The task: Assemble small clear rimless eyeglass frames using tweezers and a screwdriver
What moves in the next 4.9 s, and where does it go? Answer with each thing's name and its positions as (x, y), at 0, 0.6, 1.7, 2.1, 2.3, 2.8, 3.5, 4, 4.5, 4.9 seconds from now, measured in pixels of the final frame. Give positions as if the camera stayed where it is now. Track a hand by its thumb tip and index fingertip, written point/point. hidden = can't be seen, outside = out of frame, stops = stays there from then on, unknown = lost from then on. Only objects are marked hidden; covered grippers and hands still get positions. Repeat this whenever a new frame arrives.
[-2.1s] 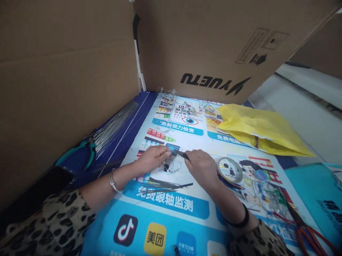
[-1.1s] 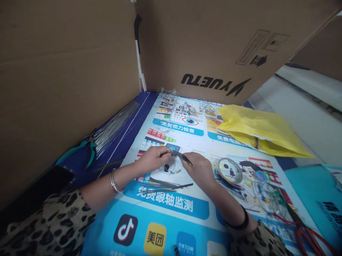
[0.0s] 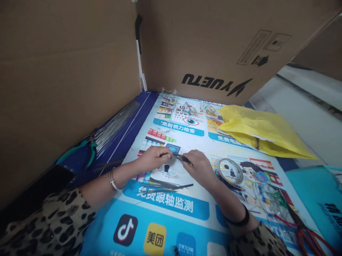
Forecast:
thin silver wire frame: (172, 161) (170, 162) (170, 161) (169, 161) (169, 162) (167, 160) (163, 166) (164, 166) (165, 161) (166, 160)
right hand: (184, 160)/(182, 160) (184, 160)/(183, 160) (184, 160)/(182, 159) (184, 160)/(182, 159) (184, 160)/(182, 160) (184, 160)/(183, 159) (180, 166)/(179, 165) (182, 166)/(178, 165) (181, 167)/(180, 168) (182, 165)/(182, 169)

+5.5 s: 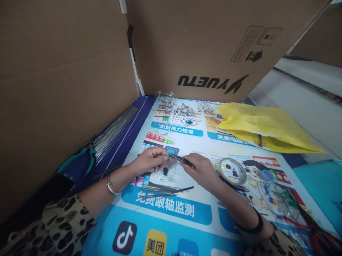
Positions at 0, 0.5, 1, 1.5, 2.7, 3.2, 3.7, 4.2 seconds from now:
small dark needle-nose pliers: (184, 161) (179, 167) (191, 160) (186, 165) (189, 167) (191, 168) (190, 167) (187, 168)
thin silver wire frame: (164, 163) (167, 163) (169, 164) (171, 166) (171, 168) (175, 170) (174, 170) (172, 170)
left hand: (168, 158)/(167, 161) (171, 158)/(169, 162) (169, 155)/(168, 159) (170, 159)/(172, 162) (168, 163)/(170, 160) (173, 169)/(175, 169) (167, 167)/(168, 168) (166, 168)/(170, 162)
right hand: (183, 164)/(182, 165) (185, 169)/(179, 162) (191, 162)/(191, 162) (184, 167)/(184, 169) (190, 169)/(194, 172) (194, 170)/(196, 172) (194, 170)/(195, 171) (192, 171)/(192, 173)

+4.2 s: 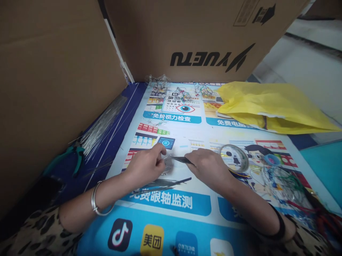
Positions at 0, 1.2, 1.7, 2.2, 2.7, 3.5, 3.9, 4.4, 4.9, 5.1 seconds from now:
small dark needle-nose pliers: (184, 159) (184, 159) (178, 163) (183, 154) (181, 150) (175, 148) (177, 145) (187, 151) (180, 147) (173, 151)
thin silver wire frame: (167, 163) (168, 163) (168, 167) (172, 163) (167, 164) (165, 161) (164, 159) (159, 150) stops
left hand: (160, 161)/(164, 154) (165, 161)/(171, 159) (163, 161)/(171, 160) (171, 164)/(174, 158) (170, 159)/(173, 162) (164, 157)/(163, 164) (163, 154)/(162, 159) (156, 145)/(157, 148) stops
right hand: (189, 162)/(190, 164) (185, 162)/(185, 163) (174, 167)/(173, 157) (178, 157)/(180, 162) (174, 156)/(175, 157) (169, 154)/(168, 153) (168, 150)/(169, 149) (176, 155)/(174, 149) (173, 154)/(175, 144) (170, 157)/(174, 146)

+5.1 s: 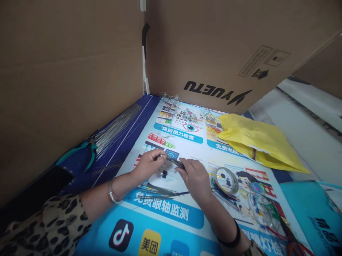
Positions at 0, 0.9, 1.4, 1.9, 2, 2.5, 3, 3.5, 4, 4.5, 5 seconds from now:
right hand: (177, 169)/(180, 160) (178, 168)/(183, 163) (178, 167)/(183, 165) (175, 168)/(180, 170) (175, 168)/(179, 172) (176, 168)/(180, 180) (178, 169)/(184, 170) (179, 169)/(185, 170) (178, 170)/(185, 172) stops

